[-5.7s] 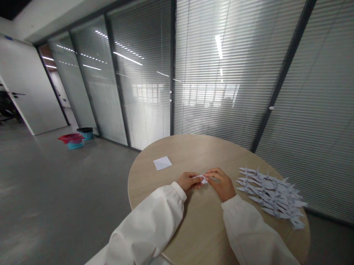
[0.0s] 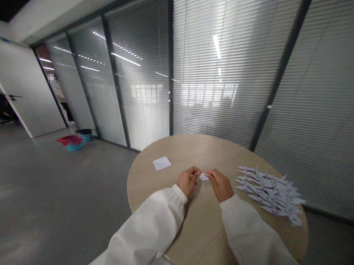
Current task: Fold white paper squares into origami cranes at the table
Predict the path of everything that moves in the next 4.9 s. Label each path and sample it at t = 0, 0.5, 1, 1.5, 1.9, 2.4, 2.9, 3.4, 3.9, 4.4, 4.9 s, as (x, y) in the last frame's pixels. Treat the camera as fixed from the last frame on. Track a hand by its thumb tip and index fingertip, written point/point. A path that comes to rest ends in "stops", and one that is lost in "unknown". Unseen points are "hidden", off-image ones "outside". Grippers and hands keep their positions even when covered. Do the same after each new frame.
left hand: (200, 173)/(201, 175) (198, 172)/(200, 175) (208, 185)/(209, 169) (208, 182)/(211, 178) (204, 178)/(205, 177) (206, 179)/(205, 180) (205, 176)/(206, 180) (201, 171)/(203, 176) stops
right hand: (209, 174)/(205, 175) (208, 174)/(207, 177) (209, 175)/(209, 180) (209, 176)/(210, 184) (210, 173)/(206, 173) (208, 175)/(206, 175) (208, 175)/(205, 175) (209, 176)/(202, 173) (209, 174)/(205, 169) (207, 176)/(205, 173) (207, 175)/(205, 174)

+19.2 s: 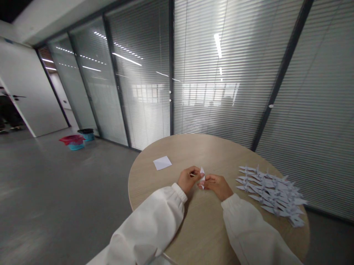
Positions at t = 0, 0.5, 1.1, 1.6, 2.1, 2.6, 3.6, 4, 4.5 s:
left hand: (204, 175)/(203, 175) (204, 175)/(203, 174) (207, 182)/(203, 168) (208, 183)/(204, 169) (208, 184)/(204, 171) (210, 186)/(207, 174) (209, 181)/(210, 187) (207, 180)/(207, 178) (204, 176)/(203, 176)
right hand: (202, 182)/(203, 183) (203, 179)/(204, 181) (207, 176)/(206, 177) (206, 176)/(207, 178) (205, 178)/(205, 180) (207, 176)/(208, 178) (209, 174)/(209, 181) (207, 176)/(206, 182) (207, 180)/(202, 178)

